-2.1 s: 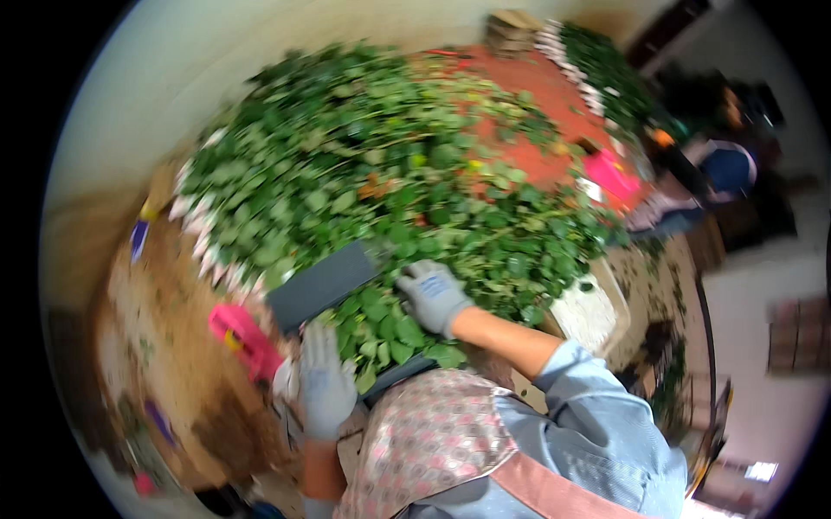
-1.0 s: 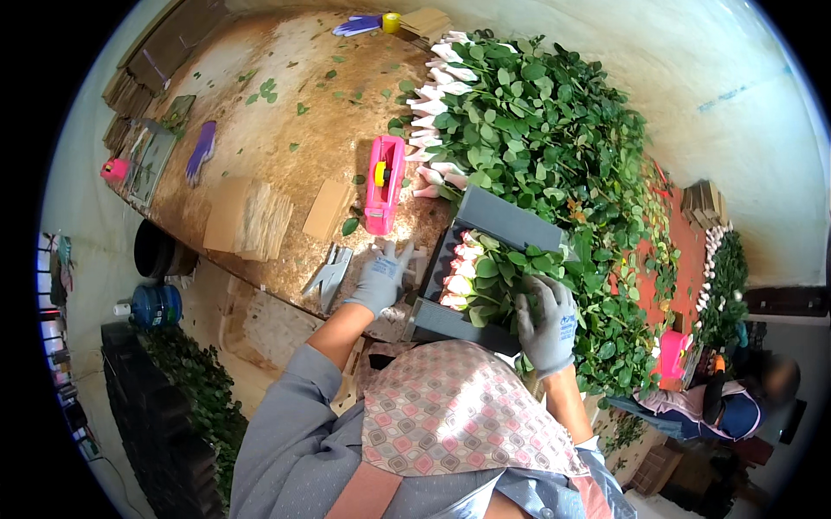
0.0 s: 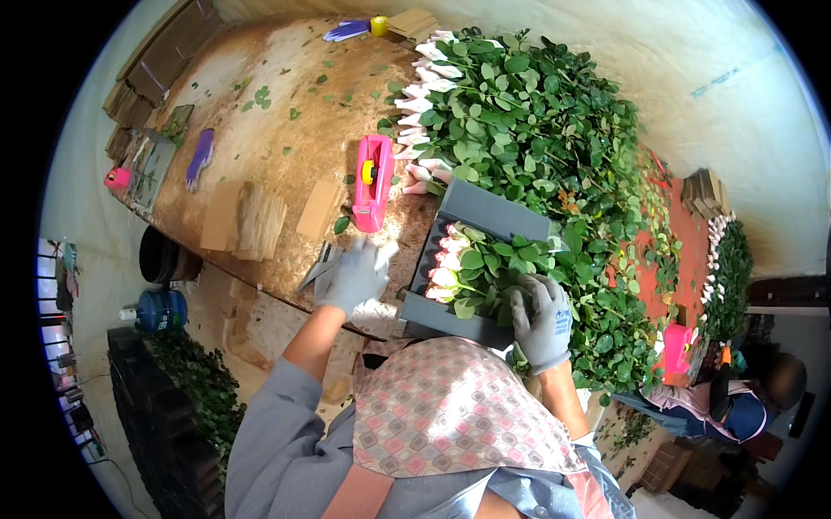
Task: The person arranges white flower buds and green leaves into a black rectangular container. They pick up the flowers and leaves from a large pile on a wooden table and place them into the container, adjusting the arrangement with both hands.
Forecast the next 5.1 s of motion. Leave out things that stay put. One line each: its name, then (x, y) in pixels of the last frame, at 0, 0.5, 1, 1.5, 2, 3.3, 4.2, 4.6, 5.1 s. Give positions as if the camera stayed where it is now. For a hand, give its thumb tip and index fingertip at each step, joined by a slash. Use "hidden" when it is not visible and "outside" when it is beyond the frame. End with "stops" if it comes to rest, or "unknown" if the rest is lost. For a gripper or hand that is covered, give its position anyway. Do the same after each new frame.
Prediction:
black bouquet wrapper with clear film: (473, 263) (473, 263) (473, 263) (473, 263) (473, 263) (473, 263) (472, 250) (479, 259) (483, 248)
small brown cardboard strip: (317, 208) (317, 208) (317, 208) (313, 196) (376, 255) (452, 262) (468, 239) stops
white mesh flower bud sleeves: (386, 253) (320, 344) hidden hidden hidden hidden hidden hidden hidden
left hand: (384, 266)/(377, 248) (321, 354)/(315, 335) (334, 232)/(311, 209) (319, 216)/(298, 186) (369, 275)/(344, 219) (437, 276)/(452, 243) (437, 254)/(458, 243) (447, 326)/(464, 299) (446, 314)/(461, 290)
right hand: (517, 295)/(523, 279) (512, 292)/(517, 275) (494, 313)/(501, 294) (485, 332)/(499, 315) (397, 318)/(411, 275) (454, 274)/(466, 243) (481, 265)/(486, 264) (481, 273)/(488, 270) (489, 213)/(493, 209)

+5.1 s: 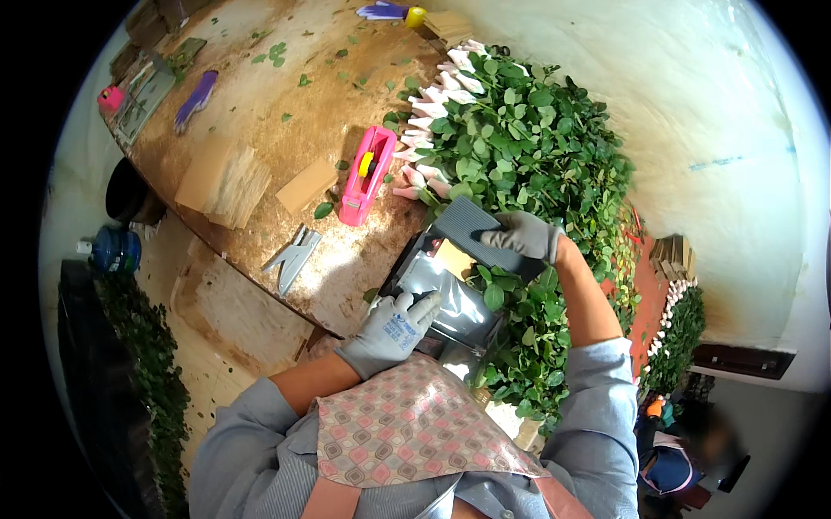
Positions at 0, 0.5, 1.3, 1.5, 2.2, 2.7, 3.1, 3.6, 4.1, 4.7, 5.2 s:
black bouquet wrapper with clear film: (461, 270) (435, 285) (437, 285) (443, 284) (448, 289) (446, 289) (447, 291) (450, 291) (440, 285) stops
gray metal plier stapler: (293, 257) (293, 257) (293, 257) (293, 257) (299, 275) (354, 255) (374, 265) (366, 262) (402, 227) (411, 229) (398, 242)
left hand: (412, 327)/(431, 306) (423, 341)/(429, 319) (411, 337)/(419, 325) (364, 308)/(367, 293) (300, 286)/(309, 278) (337, 264)/(369, 252) (366, 279)/(378, 262) (356, 251)/(366, 238) (394, 205)/(396, 198) (404, 219)/(410, 213) (387, 221)/(390, 216)
right hand: (477, 238)/(479, 234) (463, 297)/(473, 291) (432, 320)/(454, 317) (422, 297)/(447, 306) (414, 278)/(428, 282) (410, 278)/(426, 282) (423, 274)/(425, 276) (428, 275)/(432, 277) (435, 283)/(440, 280) stops

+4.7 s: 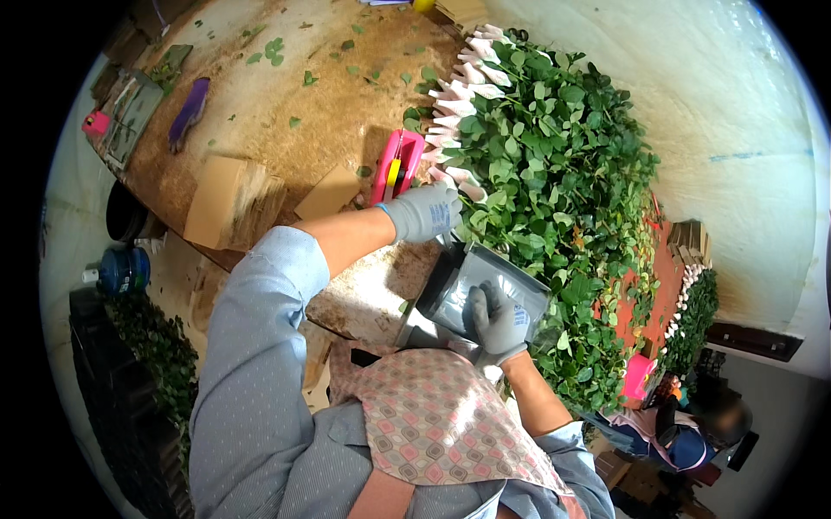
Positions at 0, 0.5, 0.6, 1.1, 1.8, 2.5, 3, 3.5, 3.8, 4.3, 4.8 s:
black bouquet wrapper with clear film: (484, 296) (483, 296) (485, 294) (489, 293) (503, 308) (495, 301) (499, 302) (496, 301) stops
gray metal plier stapler: (444, 234) (434, 251) (423, 266) (388, 309) (486, 288) (543, 350) (551, 348) (531, 342) (529, 342) (559, 356) (361, 295)
left hand: (437, 224)/(442, 216) (422, 230)/(424, 224) (408, 241)/(409, 236) (374, 314)/(378, 294) (488, 303)/(491, 288) (468, 334)/(496, 322) (477, 332)/(496, 324) (474, 333)/(498, 324) (473, 334)/(498, 323) (477, 333)/(499, 324) (377, 313)/(378, 301)
right hand: (476, 296)/(482, 286) (476, 295)/(481, 288) (475, 293)/(479, 288) (469, 287)/(474, 279) (453, 337)/(503, 287) (541, 375)/(542, 359) (552, 372)/(544, 360) (539, 363)/(529, 341) (535, 362)/(537, 342) (554, 378)/(560, 367) (490, 340)/(498, 303)

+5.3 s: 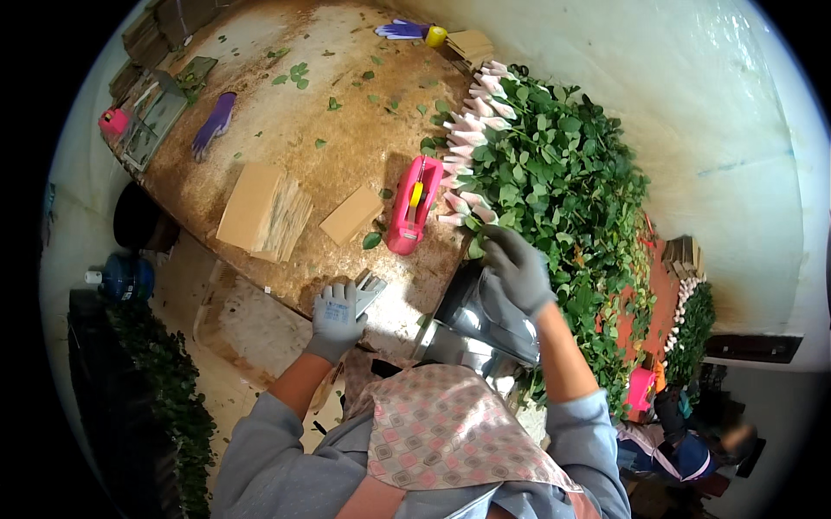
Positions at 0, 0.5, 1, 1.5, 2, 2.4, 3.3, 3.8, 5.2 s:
left hand: (363, 317)/(349, 284) (340, 308)/(329, 284) (346, 313)/(332, 288) (340, 309)/(327, 287) (334, 305)/(325, 283) (358, 294)/(350, 265) (401, 237)/(396, 249) (400, 244)/(390, 250) (481, 342)/(534, 302)
right hand: (488, 246)/(486, 234) (411, 215)/(420, 226) (409, 258)/(406, 267) (441, 290)/(435, 291) (523, 346)/(526, 347) (466, 257)/(467, 250) (374, 364)/(379, 365) (444, 347)/(440, 353) (506, 379)/(485, 382)

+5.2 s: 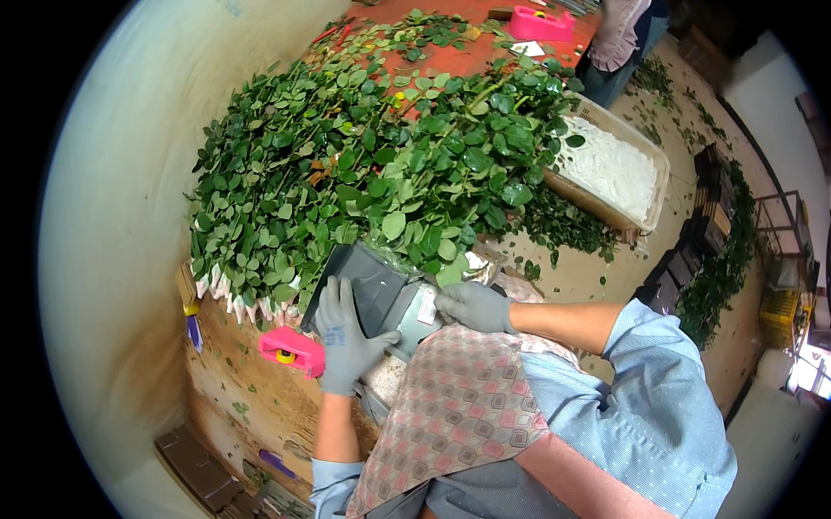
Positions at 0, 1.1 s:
right hand: (437, 300)/(447, 313) (448, 269)/(444, 264)

